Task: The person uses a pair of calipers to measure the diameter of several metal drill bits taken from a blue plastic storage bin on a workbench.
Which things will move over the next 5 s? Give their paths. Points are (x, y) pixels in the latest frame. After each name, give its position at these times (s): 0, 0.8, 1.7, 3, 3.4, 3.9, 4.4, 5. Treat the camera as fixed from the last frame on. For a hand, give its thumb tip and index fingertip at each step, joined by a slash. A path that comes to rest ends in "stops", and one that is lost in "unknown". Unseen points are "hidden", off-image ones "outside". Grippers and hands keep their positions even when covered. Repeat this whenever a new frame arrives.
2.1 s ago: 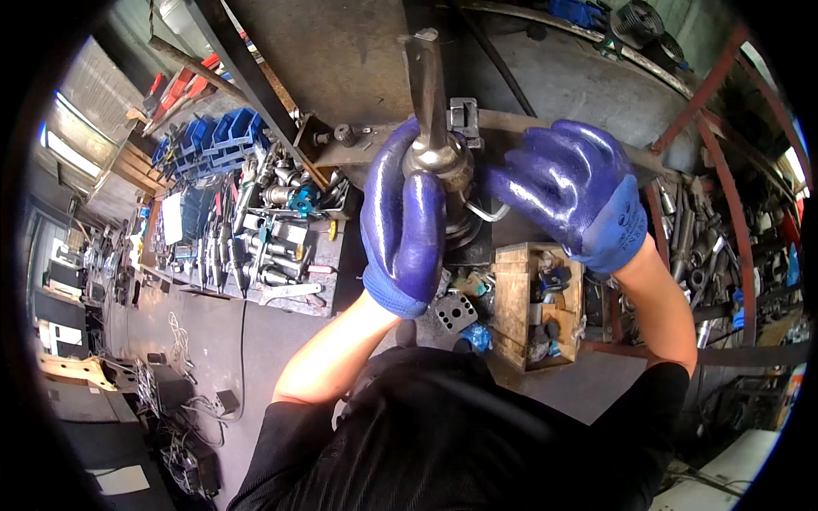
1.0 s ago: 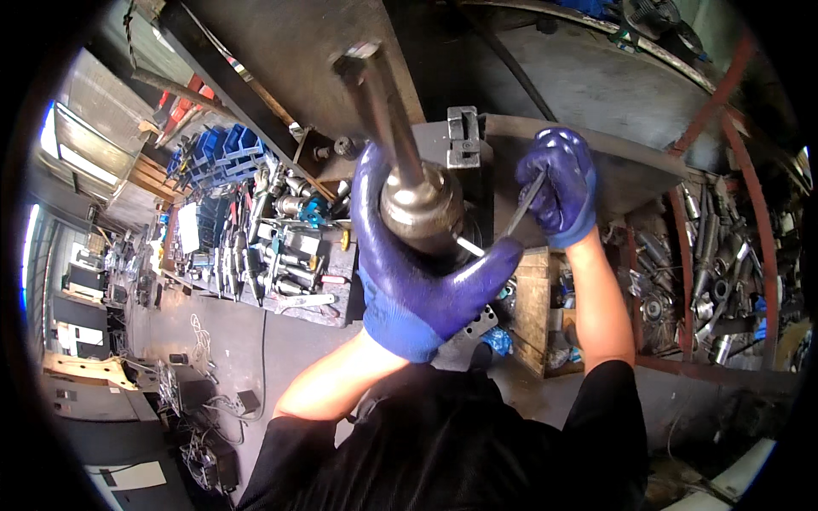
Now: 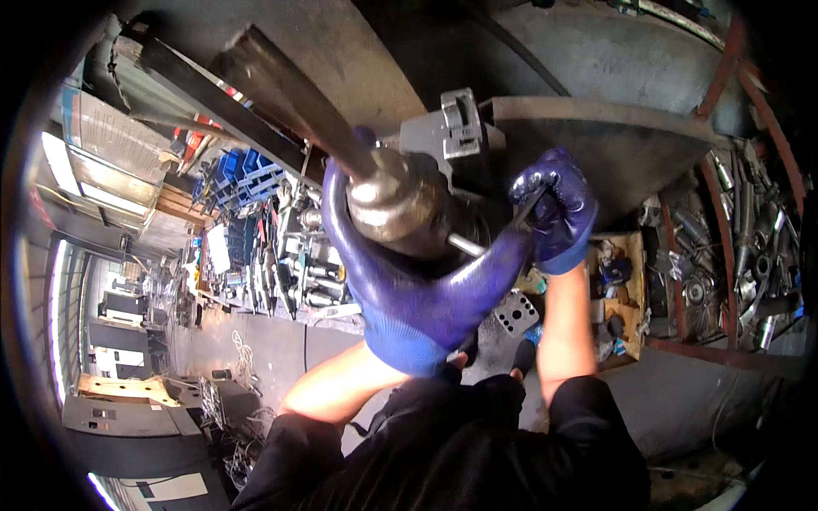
steel tool holder with insert drill: (396, 202) (396, 202) (396, 202) (396, 202) (419, 187) (439, 158) (185, 324) (266, 399)
long silver hex key: (523, 215) (499, 233) (512, 201) (538, 179) (646, 65) (679, 315) (504, 369) (326, 366)
left hand: (510, 248)/(372, 155) (485, 259)/(362, 137) (510, 237)/(380, 133) (528, 248)/(396, 135) (486, 237)/(457, 177) (503, 203)/(466, 141) (201, 360)/(194, 314) (264, 394)/(271, 391)
right hand: (527, 198)/(523, 190) (525, 194)/(482, 189) (507, 194)/(488, 140) (506, 147)/(525, 113) (714, 47)/(667, 38) (724, 301)/(679, 309) (506, 333)/(499, 338) (306, 331)/(309, 346)

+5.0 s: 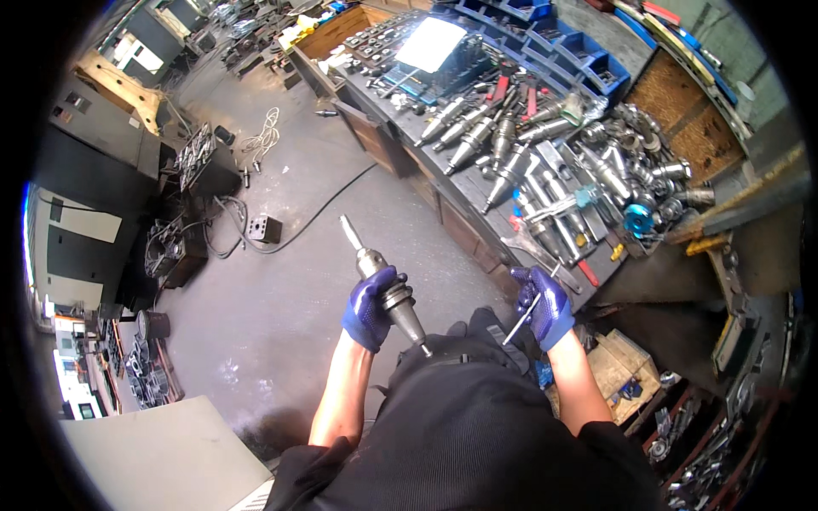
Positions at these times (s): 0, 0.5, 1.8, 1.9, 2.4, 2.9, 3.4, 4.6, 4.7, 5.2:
steel tool holder with insert drill: (380, 276) (362, 181) (383, 66) (387, 64) (397, 59) (393, 55) stops
long silver hex key: (523, 318) (496, 229) (445, 153) (440, 154) (431, 139) (437, 133) (431, 148) (431, 143) (435, 131) (421, 122)
left hand: (388, 271)/(392, 269) (377, 184)/(373, 178) (390, 72)/(381, 70) (394, 69)/(385, 66) (398, 65)/(389, 60) (388, 60)/(383, 54) (395, 86)/(399, 88) (407, 89)/(421, 87) (404, 110)/(421, 111) (391, 110)/(399, 114)
right hand: (536, 265)/(513, 276) (518, 197)/(503, 192) (456, 141)/(468, 146) (454, 140)/(466, 148) (448, 125)/(457, 136) (456, 120)/(458, 129) (453, 138)/(453, 141) (451, 135)/(449, 139) (438, 126)/(446, 129) (448, 132)/(448, 135)

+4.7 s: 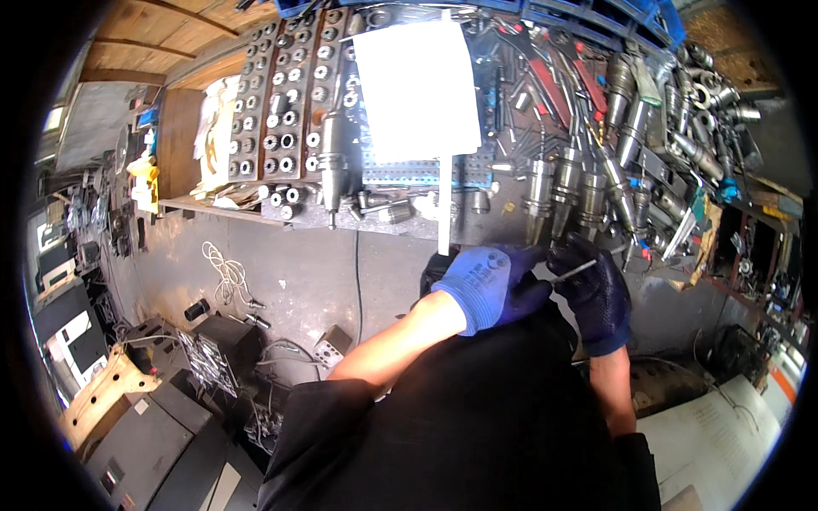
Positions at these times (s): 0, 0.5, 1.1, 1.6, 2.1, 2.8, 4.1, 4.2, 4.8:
long silver hex key: (579, 270) (556, 273) (540, 273) (516, 235) (499, 210) (520, 188) stops
left hand: (537, 284)/(540, 253) (513, 292)/(514, 277) (481, 284)/(482, 270) (452, 264)/(450, 244) (463, 284)/(462, 265) (492, 248)/(490, 224) (546, 228)/(544, 200) (546, 228)/(544, 200) (564, 29)/(564, 45)
right hand: (581, 263)/(571, 240) (592, 259)/(574, 244) (610, 260)/(586, 253) (542, 261)/(541, 240) (485, 258)/(490, 259) (582, 125)/(561, 120) (648, 14)/(636, 15) (646, 13)/(635, 15) (642, 19)/(632, 16)

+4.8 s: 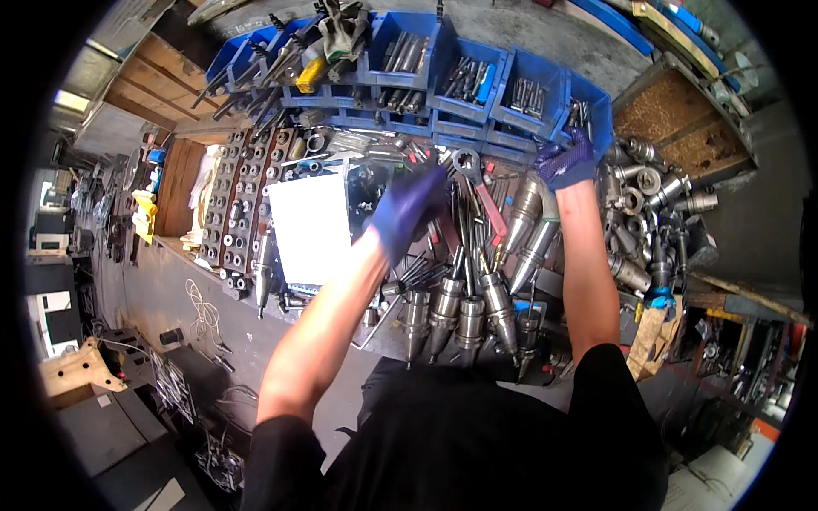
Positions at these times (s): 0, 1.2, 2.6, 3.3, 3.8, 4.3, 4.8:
blue three-section bin of drill bits: (527, 97) (547, 140) (491, 209) stops
left hand: (435, 170)/(447, 180) (483, 179)/(486, 180) (447, 261)/(451, 252) (443, 287)/(444, 260) (468, 292)/(471, 265) (475, 308)/(480, 279) (471, 320)/(473, 290)
right hand: (568, 121)/(557, 119) (597, 177)/(582, 173) (541, 271)/(529, 256) (502, 281)/(494, 264) (495, 290)/(488, 275) (499, 294)/(494, 280) (543, 248)/(562, 221)

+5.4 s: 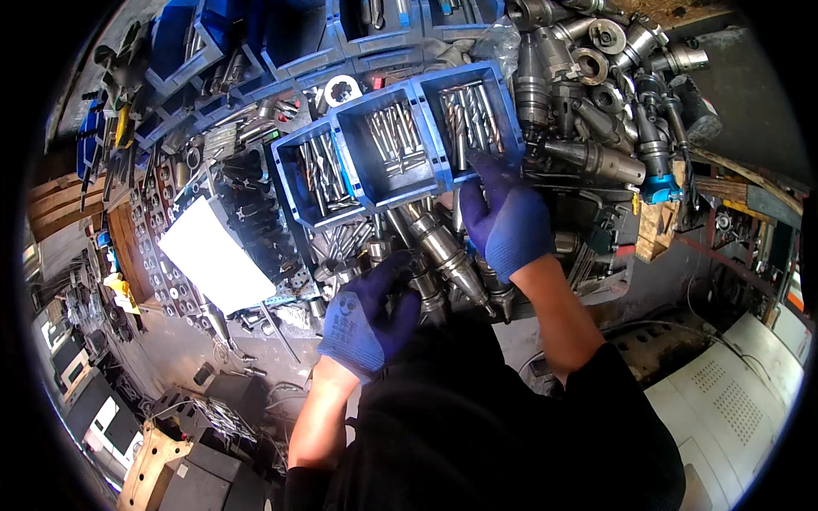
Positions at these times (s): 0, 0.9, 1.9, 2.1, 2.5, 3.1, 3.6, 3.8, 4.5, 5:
left hand: (409, 296)/(408, 258) (424, 289)/(423, 247) (456, 137)/(463, 126) (459, 137)/(455, 129) (452, 131)/(453, 124) (444, 119)/(441, 118) (437, 118)/(438, 113) (440, 124)/(441, 118) (443, 126)/(434, 110) (348, 113)/(357, 99)
right hand: (476, 177)/(475, 151) (479, 197)/(487, 161) (534, 205)/(533, 180) (542, 205)/(542, 181) (536, 209)/(536, 187) (538, 208)/(538, 187) (528, 206)/(528, 183) (527, 208)/(528, 184) (531, 205)/(527, 185) (497, 259)/(493, 240)

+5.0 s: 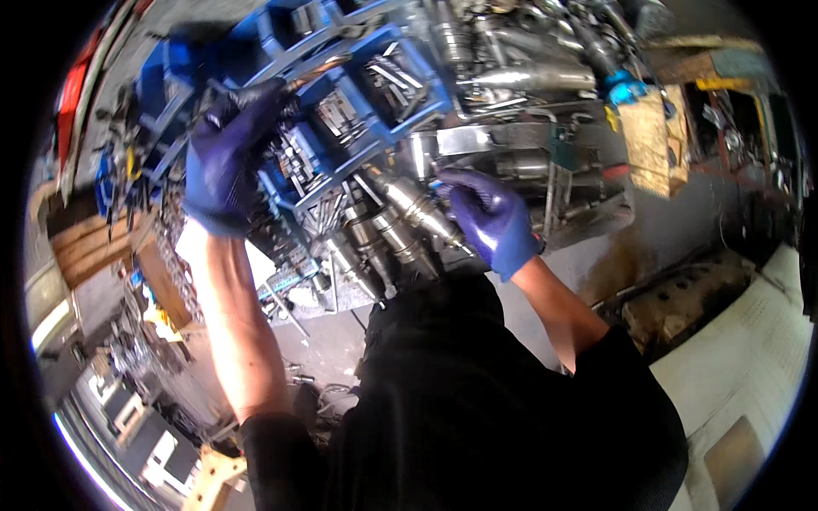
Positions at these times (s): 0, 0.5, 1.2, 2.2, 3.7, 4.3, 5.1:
metal twist drill bit: (314, 73) (344, 334) (267, 360) (269, 402) (307, 396) (313, 388) (391, 306)
steel vernier calipers: (275, 296) (275, 296) (288, 270) (307, 264) (278, 412) (290, 399) (396, 259)
left hand: (263, 102)/(273, 92) (342, 355)/(360, 346) (270, 370)/(283, 358) (273, 402)/(269, 397) (301, 398)/(299, 384) (307, 393)/(306, 378) (394, 316)/(395, 290)
right hand: (452, 195)/(442, 178) (378, 265)/(364, 249) (292, 274)/(289, 271) (350, 290)/(344, 244) (328, 403)/(286, 381) (341, 391)/(306, 366) (396, 298)/(392, 280)

